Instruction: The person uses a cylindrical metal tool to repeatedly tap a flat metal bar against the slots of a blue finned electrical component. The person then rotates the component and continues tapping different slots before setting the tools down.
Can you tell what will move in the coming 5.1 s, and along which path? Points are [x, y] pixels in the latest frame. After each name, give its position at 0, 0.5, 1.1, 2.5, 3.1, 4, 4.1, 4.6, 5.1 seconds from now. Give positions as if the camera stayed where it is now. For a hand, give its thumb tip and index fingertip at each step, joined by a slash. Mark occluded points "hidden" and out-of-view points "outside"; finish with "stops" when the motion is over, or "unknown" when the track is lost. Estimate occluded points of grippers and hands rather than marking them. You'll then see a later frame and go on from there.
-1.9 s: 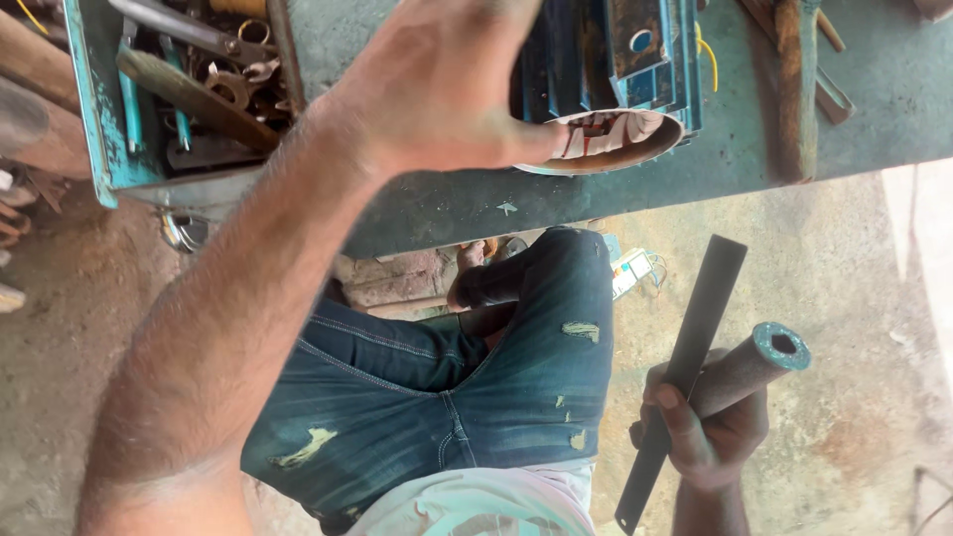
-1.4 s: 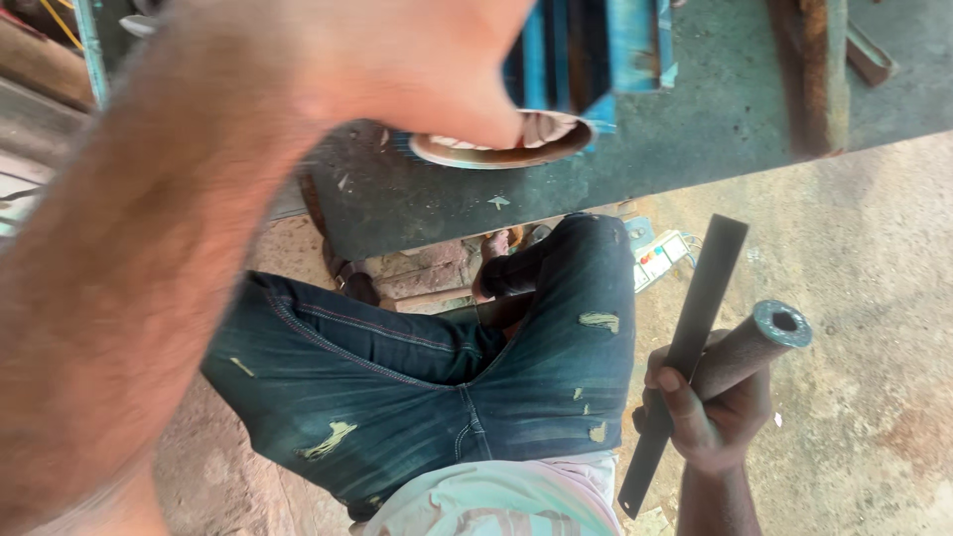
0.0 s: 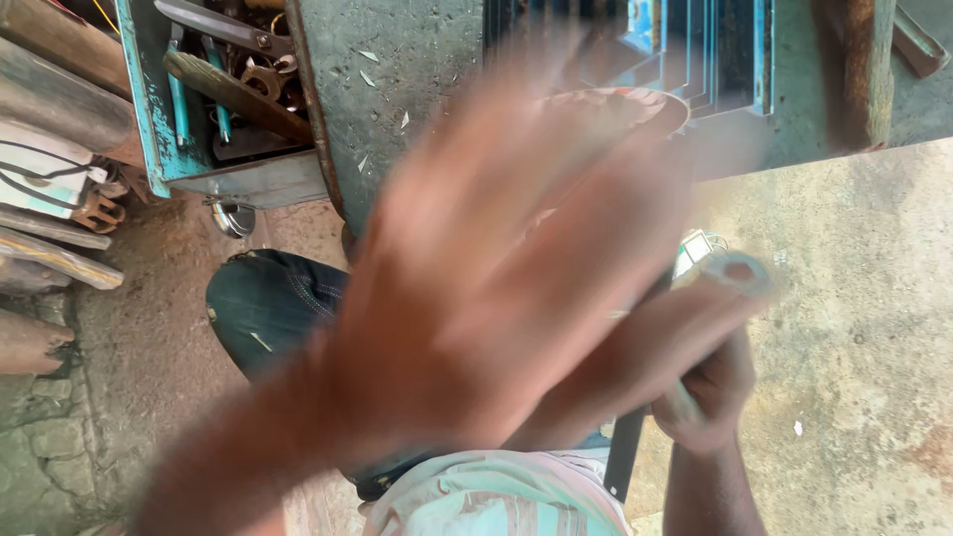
flat dark metal bar: [631, 417] [577, 303] [570, 306] [557, 303] [543, 301] [568, 302] [567, 306] [571, 303] [562, 296]
cylindrical metal tool: [712, 305] [621, 236] [659, 278] [634, 249] [701, 244] [668, 257] [670, 256] [725, 242] [700, 229]
left hand: [684, 269]/[631, 240] [584, 393]/[597, 397] [569, 371]/[594, 392] [549, 358]/[575, 394] [531, 358]/[552, 394] [564, 367]/[587, 402] [562, 371]/[586, 405] [561, 357]/[591, 392] [549, 352]/[579, 386]
right hand: [645, 341]/[671, 320] [572, 254]/[584, 220] [626, 286]/[641, 240] [627, 257]/[653, 189] [683, 276]/[716, 197] [656, 271]/[693, 196] [661, 270]/[696, 198] [712, 270]/[763, 195] [633, 244]/[657, 173]

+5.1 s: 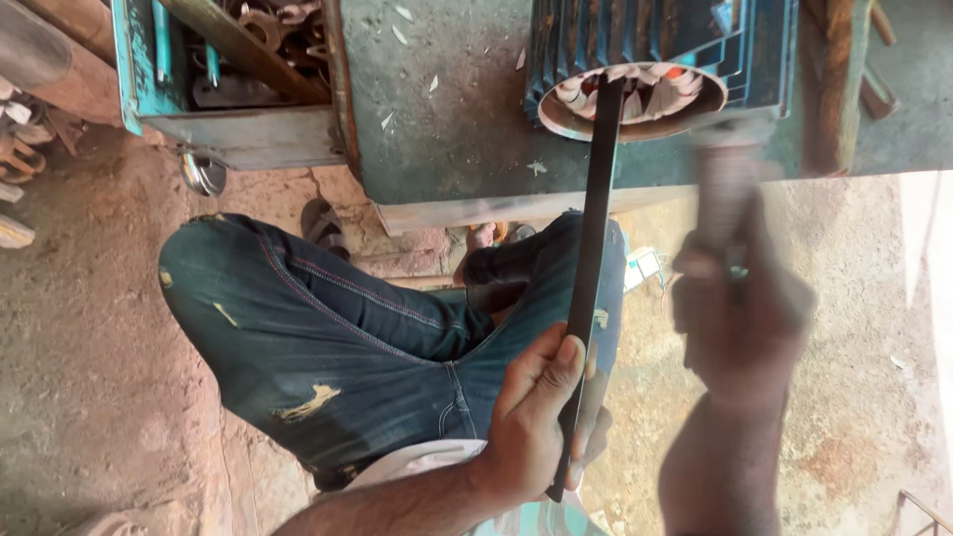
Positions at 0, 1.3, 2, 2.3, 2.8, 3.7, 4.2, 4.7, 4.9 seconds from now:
flat dark metal bar: [585, 286] [612, 286] [608, 282] [613, 288] [619, 294] [625, 288] [607, 291] [587, 290] [609, 296]
cylindrical metal tool: [722, 238] [729, 244] [726, 253] [775, 250] [687, 228] [740, 250] [679, 247] [667, 248] [728, 254]
left hand: [566, 339]/[591, 376] [598, 346]/[609, 384] [599, 339]/[614, 377] [598, 342]/[618, 383] [609, 349]/[629, 388] [615, 345]/[633, 386] [592, 351]/[608, 391] [565, 354]/[583, 394] [581, 359]/[597, 402]
right hand: [652, 246]/[691, 180] [723, 255]/[779, 187] [716, 262]/[774, 194] [762, 267]/[835, 190] [672, 243]/[709, 173] [726, 260]/[785, 194] [666, 255]/[696, 185] [656, 265]/[687, 196] [715, 262]/[759, 187]

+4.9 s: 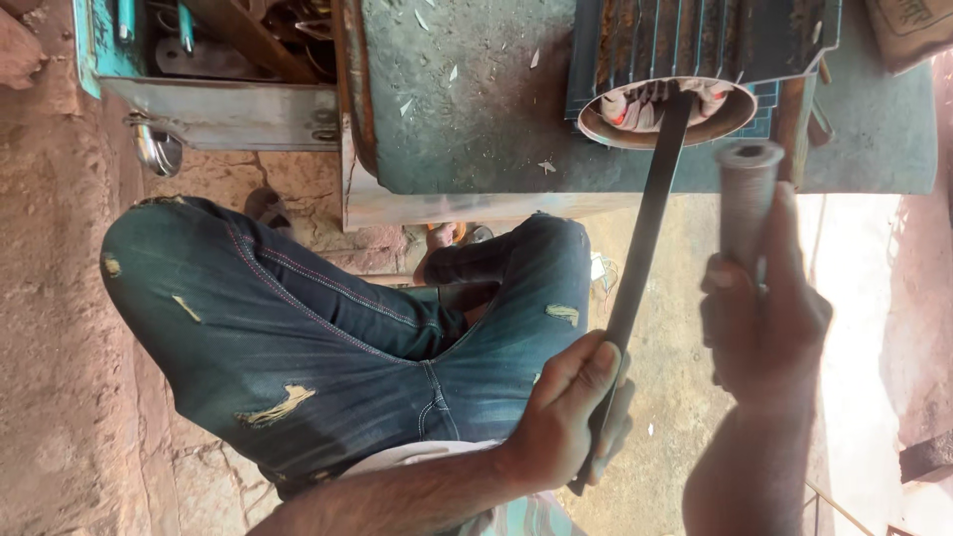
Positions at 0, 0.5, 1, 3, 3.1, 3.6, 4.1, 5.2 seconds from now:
blue finned motor housing: [679, 46] [679, 46] [679, 46] hidden outside stops
flat dark metal bar: [631, 286] [640, 286] [651, 295] [710, 351] [694, 336] [634, 269] [605, 273] [607, 280]
cylindrical metal tool: [742, 253] [769, 256] [748, 267] [736, 367] [726, 351] [682, 245] [691, 253] [686, 226]
left hand: [602, 345]/[613, 388] [619, 340]/[633, 390] [618, 366]/[631, 410] unknown
right hand: [728, 260]/[777, 193] [760, 267]/[818, 202] [731, 271]/[745, 216] [692, 364]/[742, 335] [682, 352]/[724, 322] [630, 256]/[671, 213] [668, 251]/[697, 214] [661, 235]/[713, 167]

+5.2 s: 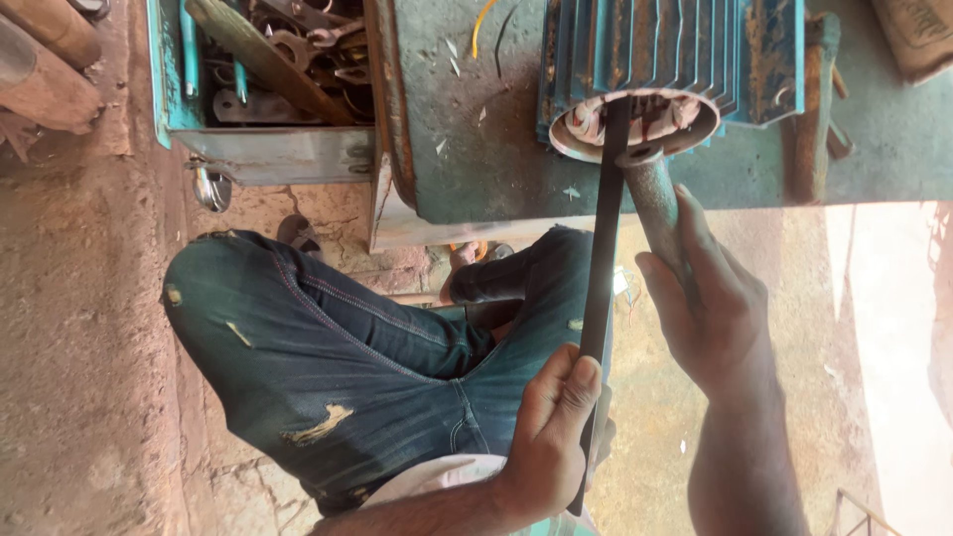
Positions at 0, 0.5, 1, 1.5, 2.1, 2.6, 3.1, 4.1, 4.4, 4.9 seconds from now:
flat dark metal bar: [599, 302] [600, 303] [534, 294] [512, 281] [500, 275] [496, 275] [495, 273] [502, 271] [499, 268] [508, 283]
cylindrical metal tool: [667, 246] [671, 239] [658, 295] [665, 318] [668, 332] [670, 340] [681, 344] [647, 330] [647, 340] [626, 368]
left hand: [588, 359]/[596, 396] [587, 347]/[603, 384] [517, 378]/[524, 388] [494, 376]/[491, 341] [485, 369]/[477, 339] [486, 367]/[475, 336] [488, 364]/[476, 331] [499, 368]/[481, 330] [502, 366]/[484, 327] [520, 378]/[500, 335]
right hand: [646, 255]/[683, 191] [651, 264]/[688, 199] [620, 337]/[648, 286] [630, 355]/[659, 312] [640, 364]/[666, 324] [644, 371]/[668, 331] [655, 375]/[678, 337] [623, 356]/[647, 315] [621, 361]/[649, 324] [597, 380]/[625, 350]

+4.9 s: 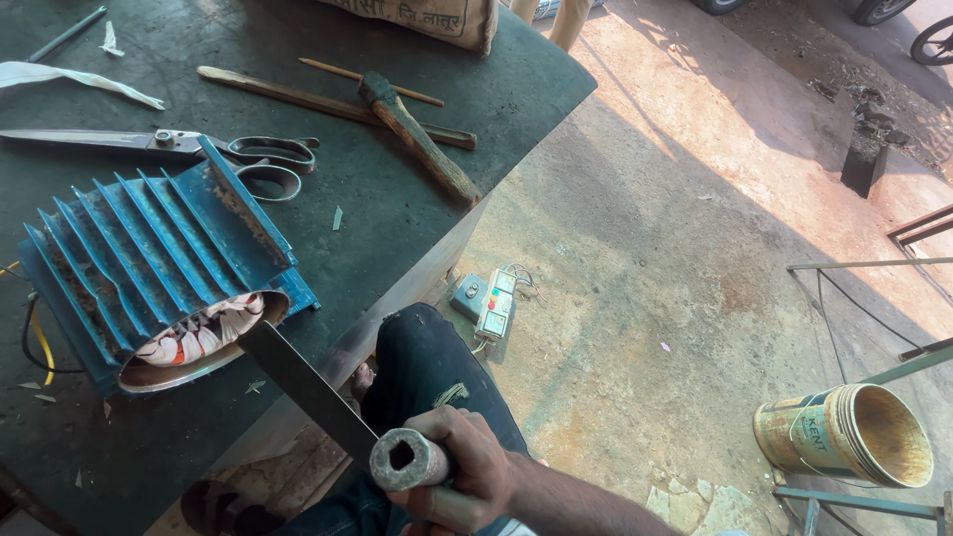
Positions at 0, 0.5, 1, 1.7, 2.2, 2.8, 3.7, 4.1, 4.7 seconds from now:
flat dark metal bar: [350, 432] [396, 417] [398, 406] [386, 403] [386, 414] [388, 428] [389, 452] [392, 474] [401, 476]
cylindrical metal tool: [417, 460] [471, 444] [466, 427] [459, 421] [457, 432] [457, 444] [455, 459] [448, 430] [458, 468]
left hand: [429, 487]/[383, 474] [437, 482]/[394, 495] [423, 454]/[390, 478] [415, 408]/[384, 435] [424, 421]/[378, 448] [442, 455]/[395, 469] [447, 478]/[411, 479] [449, 480]/[418, 480] [445, 484]/[421, 485]
right hand: [402, 496]/[401, 451] [414, 469]/[427, 457] [415, 450]/[436, 408] [387, 441]/[389, 432] [382, 455]/[393, 431] [378, 462]/[383, 460] [399, 480]/[389, 434] [428, 448]/[416, 439] [447, 495]/[442, 481]

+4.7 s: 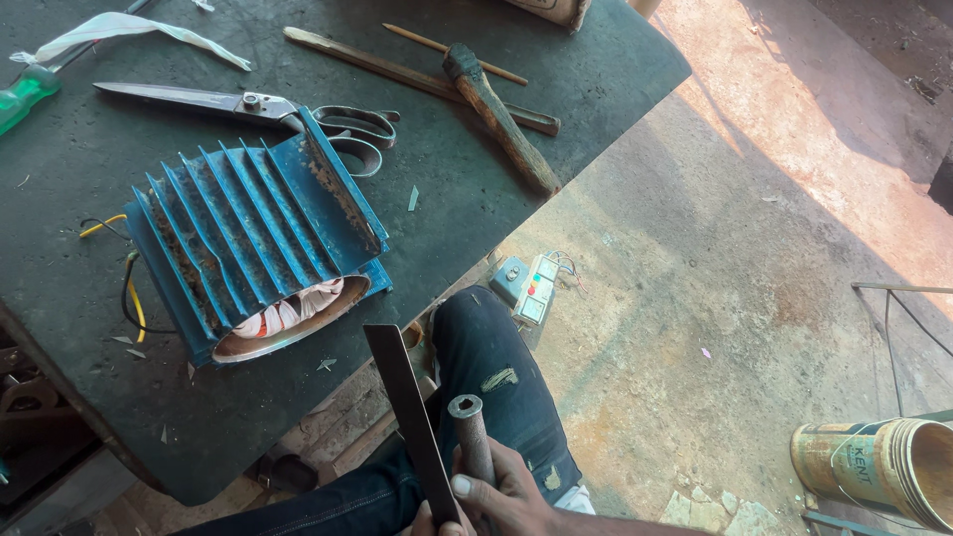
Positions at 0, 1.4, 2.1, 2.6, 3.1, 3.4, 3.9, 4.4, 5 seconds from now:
flat dark metal bar: [426, 459] [419, 452] [406, 460] [378, 436] [354, 452] [360, 448] [375, 444] [381, 450] [384, 439]
cylindrical metal tool: [475, 454] [501, 406] [472, 409] [463, 379] [507, 356] [508, 353] [485, 327] [413, 298] [441, 236]
left hand: [468, 472]/[447, 471] [429, 514]/[460, 507] [412, 523]/[446, 516] [392, 494]/[426, 494] [348, 470]/[397, 483] [350, 463]/[405, 468] [362, 456]/[411, 472] [370, 449]/[410, 478] [371, 440]/[417, 469]
right hand: [464, 480]/[457, 464] [492, 443]/[477, 388] [472, 455]/[466, 440] [472, 462]/[452, 416] [506, 415]/[489, 371] [508, 407]/[491, 365] [494, 380]/[481, 324] [457, 328]/[402, 283] [469, 282]/[433, 225]

